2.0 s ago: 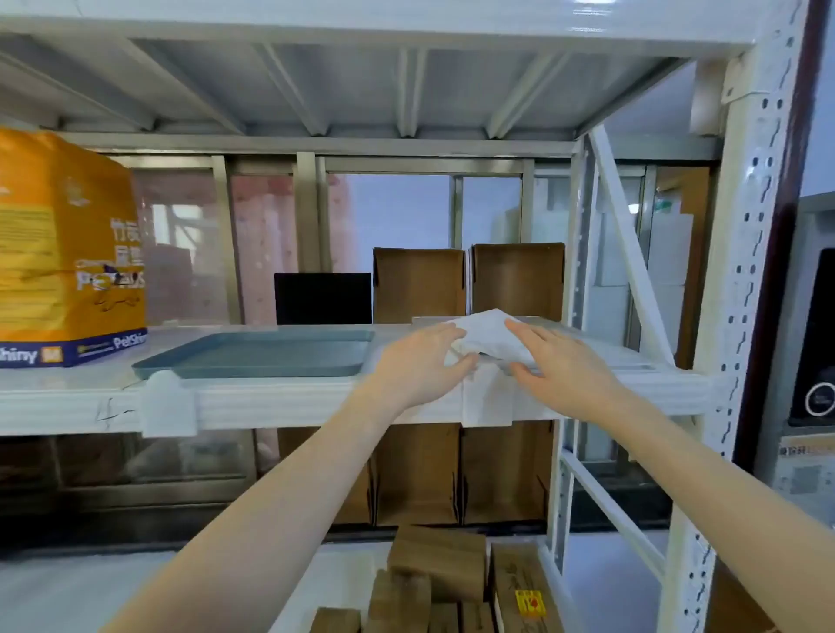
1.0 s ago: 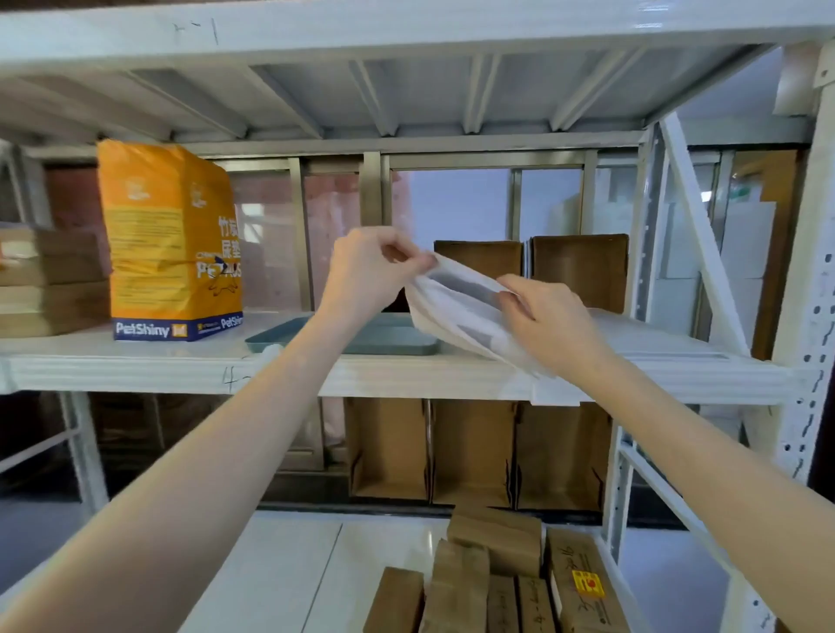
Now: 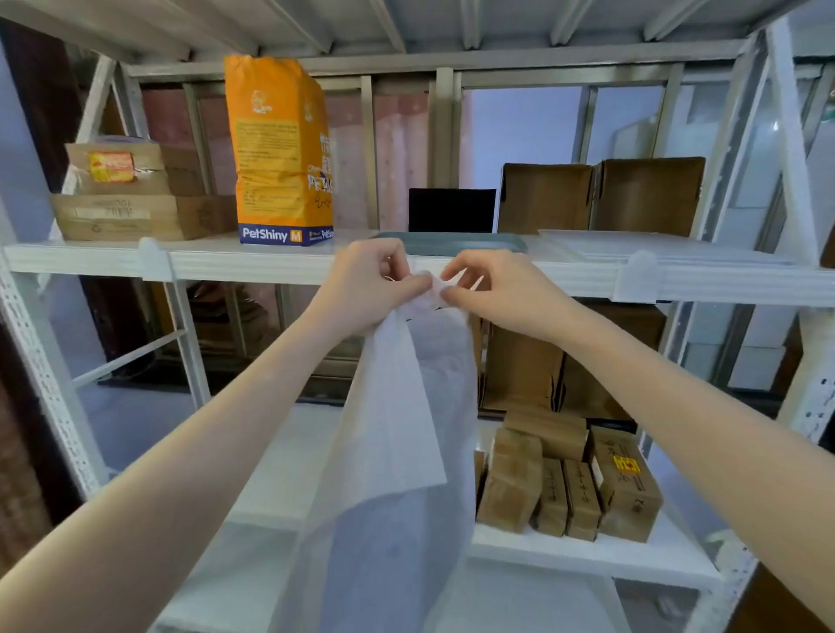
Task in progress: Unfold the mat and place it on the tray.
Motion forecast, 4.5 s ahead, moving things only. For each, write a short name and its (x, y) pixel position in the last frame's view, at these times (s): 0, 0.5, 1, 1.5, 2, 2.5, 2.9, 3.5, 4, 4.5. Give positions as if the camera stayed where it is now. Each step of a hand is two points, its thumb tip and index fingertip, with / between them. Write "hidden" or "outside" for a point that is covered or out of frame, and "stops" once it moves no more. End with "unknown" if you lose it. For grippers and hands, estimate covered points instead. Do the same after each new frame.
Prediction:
gray and white pet pad mat: (398, 463) (427, 440) (479, 480) (453, 439) (422, 427) (444, 421) (453, 434) (513, 503) (513, 470) (472, 464)
left hand: (431, 277)/(400, 287) (438, 295)/(414, 302) (455, 341)/(430, 324) (394, 378)/(402, 385) (380, 308)/(405, 297) (394, 274)/(386, 287) (420, 275)/(404, 275) (490, 320)/(473, 349) (495, 370)/(478, 361) (488, 348)/(491, 360)
right hand: (435, 284)/(436, 278) (457, 336)/(453, 344) (475, 363)/(473, 369) (504, 341)/(490, 348) (532, 386)/(541, 391) (544, 372)/(533, 374) (507, 368)/(478, 376) (517, 334)/(493, 333) (561, 298)/(530, 279) (574, 307)/(552, 304)

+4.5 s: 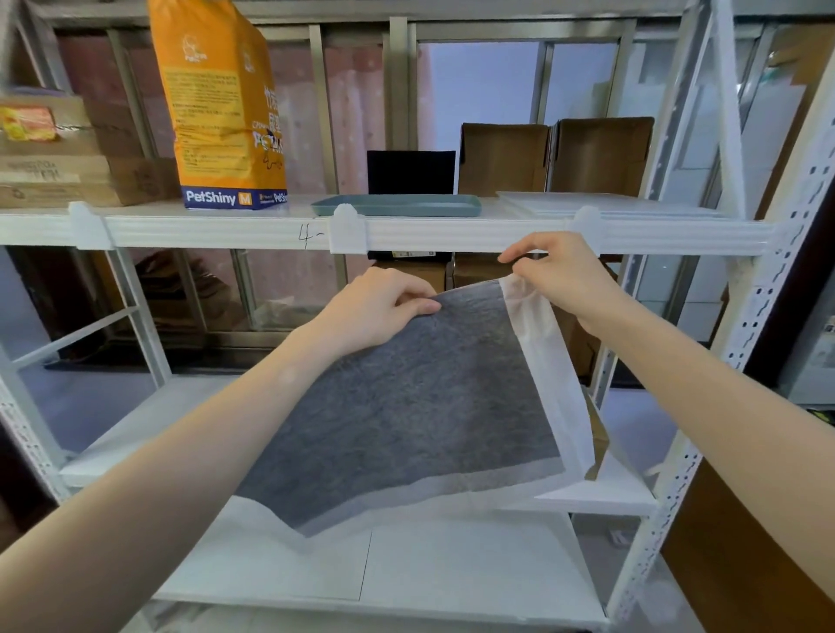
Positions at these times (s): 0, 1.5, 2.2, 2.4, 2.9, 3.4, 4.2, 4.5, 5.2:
gray and white pet pad mat: (424, 411) (424, 379) (404, 406) (394, 407) (396, 375) (389, 356) (398, 190) (399, 124) (391, 125)
left hand: (437, 301)/(441, 313) (399, 313)/(392, 321) (398, 274)/(409, 300) (413, 309)/(414, 307) (374, 269)/(390, 242) (336, 259)/(345, 232) (343, 127)/(351, 132) (333, 65)/(338, 64) (339, 128)/(368, 104)
right hand: (517, 259)/(497, 256) (482, 283)/(477, 283) (433, 315)/(438, 338) (457, 322)/(449, 324) (445, 382)/(440, 340) (437, 338)/(434, 331) (466, 158)/(477, 158) (457, 83)/(467, 83) (451, 120)/(431, 114)

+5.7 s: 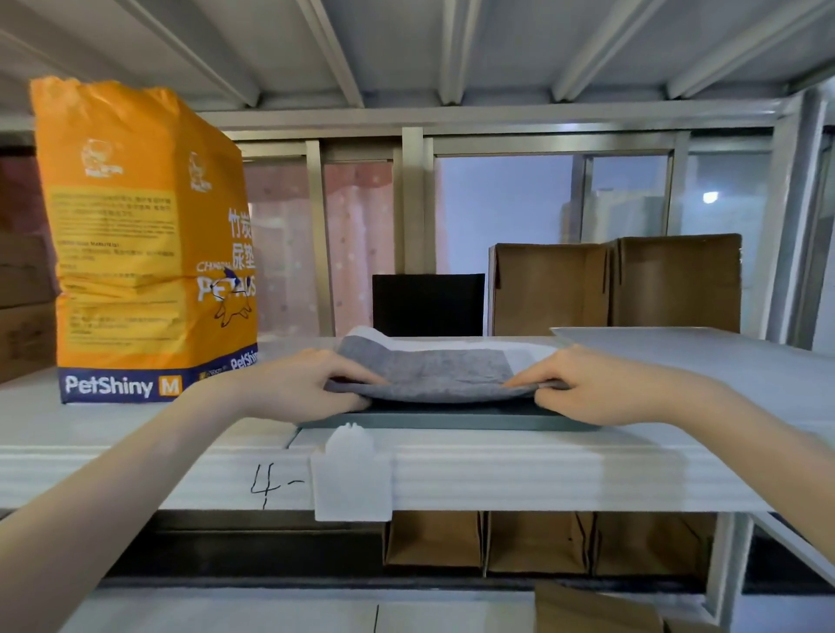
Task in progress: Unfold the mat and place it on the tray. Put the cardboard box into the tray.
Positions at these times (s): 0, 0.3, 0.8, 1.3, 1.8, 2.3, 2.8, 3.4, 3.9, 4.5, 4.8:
left hand: (378, 400)/(403, 392) (412, 364)/(411, 378) (439, 389)/(415, 368) (458, 337)/(439, 296) (532, 463)/(502, 362) outside/(473, 624) outside outside outside outside/(481, 604) outside/(510, 576)
right hand: (526, 388)/(489, 388) (485, 346)/(486, 387) (464, 396)/(461, 376) (494, 352)/(494, 314) (595, 484)/(566, 376) outside outside outside outside outside/(467, 614) outside/(441, 579)

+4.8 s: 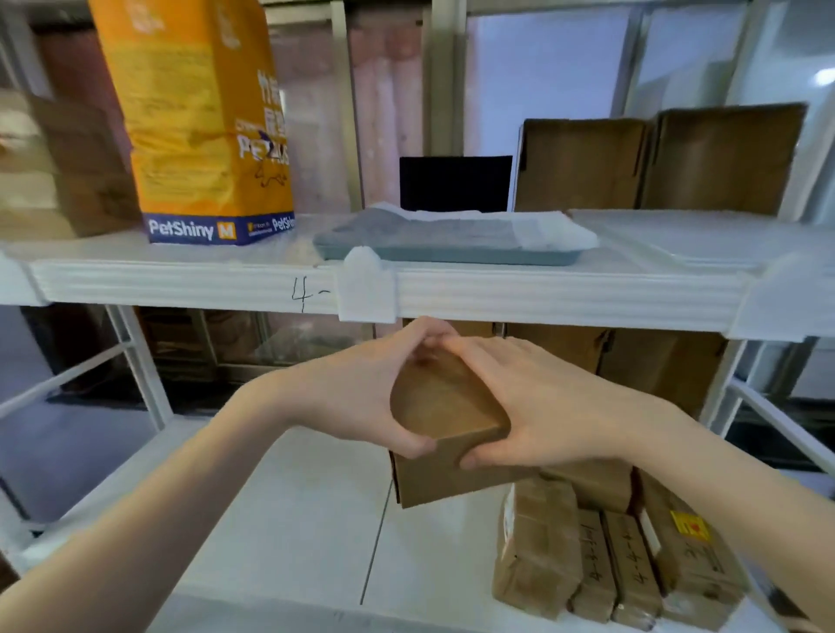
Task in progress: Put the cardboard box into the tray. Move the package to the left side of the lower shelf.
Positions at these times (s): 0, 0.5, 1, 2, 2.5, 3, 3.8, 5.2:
small plain cardboard box: (454, 424) (423, 253) (458, 135) (438, 216) (447, 218) stops
tape-wrapped brown package: (538, 546) (538, 546) (538, 546) (538, 546) (538, 546) (538, 546) (538, 546) (544, 502)
left hand: (449, 446)/(470, 339) (350, 149)/(379, 95) (394, 143)/(381, 75) (431, 211)/(428, 177) (427, 215)/(416, 132) (469, 283)/(462, 187) (636, 493)/(633, 410) (559, 515)/(520, 465)
right hand: (453, 466)/(423, 341) (418, 289)/(419, 166) (457, 183)/(461, 73) (433, 197)/(438, 171) (452, 216)/(461, 140) (501, 280)/(521, 190) (649, 497)/(632, 406) (551, 524)/(555, 481)

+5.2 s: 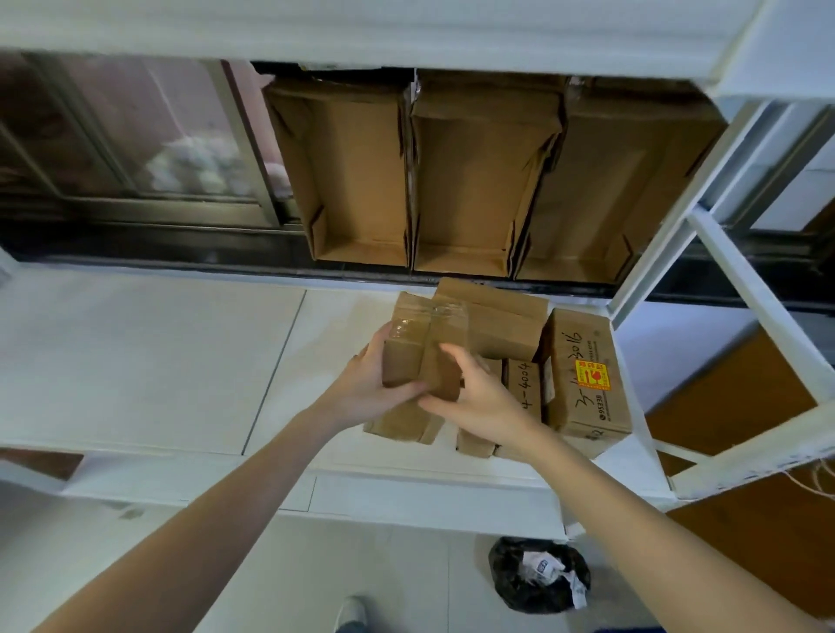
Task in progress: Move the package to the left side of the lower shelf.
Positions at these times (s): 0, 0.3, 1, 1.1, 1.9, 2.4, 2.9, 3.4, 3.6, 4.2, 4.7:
tape-wrapped brown package: (417, 365) (387, 323) (175, 283) (123, 285) outside outside outside outside outside stops
left hand: (431, 379)/(402, 320) (402, 358)/(363, 278) (120, 345)/(69, 216) (49, 352)/(1, 220) outside outside outside outside outside (139, 295)/(132, 206) (313, 307)/(323, 212)
right hand: (413, 394)/(438, 339) (391, 379)/(405, 298) (110, 358)/(135, 258) (41, 359)/(66, 261) outside outside outside outside outside (176, 290)/(198, 227) (364, 325)/(398, 253)

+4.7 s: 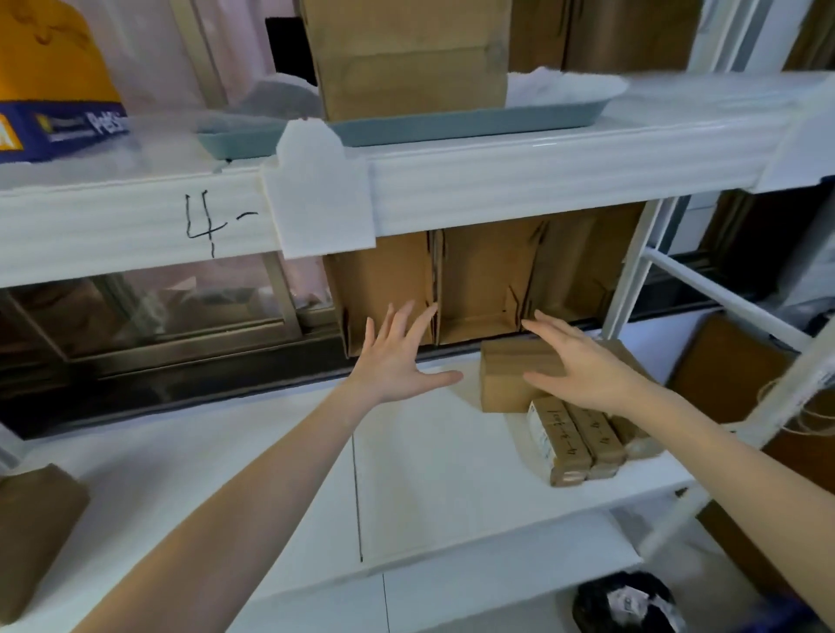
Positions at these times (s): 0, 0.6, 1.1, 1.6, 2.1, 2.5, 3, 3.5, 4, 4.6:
cardboard package with yellow sticker: (634, 420) (634, 420) (634, 420) (634, 420) (631, 379) (657, 322) (635, 294) (512, 326) (313, 393) (160, 434)
left hand: (462, 374)/(437, 302) (568, 356)/(543, 302) (597, 373)/(567, 321) (606, 402)/(573, 350) (597, 399)/(563, 347) (618, 371)/(585, 314) (607, 346)/(570, 277) (471, 376)/(429, 295) (281, 409)/(234, 362) (173, 427)/(123, 410)
right hand: (519, 373)/(518, 315) (622, 342)/(619, 298) (626, 364)/(627, 320) (618, 401)/(627, 357) (619, 400)/(628, 360) (644, 349)/(658, 305) (628, 324)/(627, 261) (506, 357)/(499, 282) (306, 425)/(315, 340) (145, 466)/(157, 409)

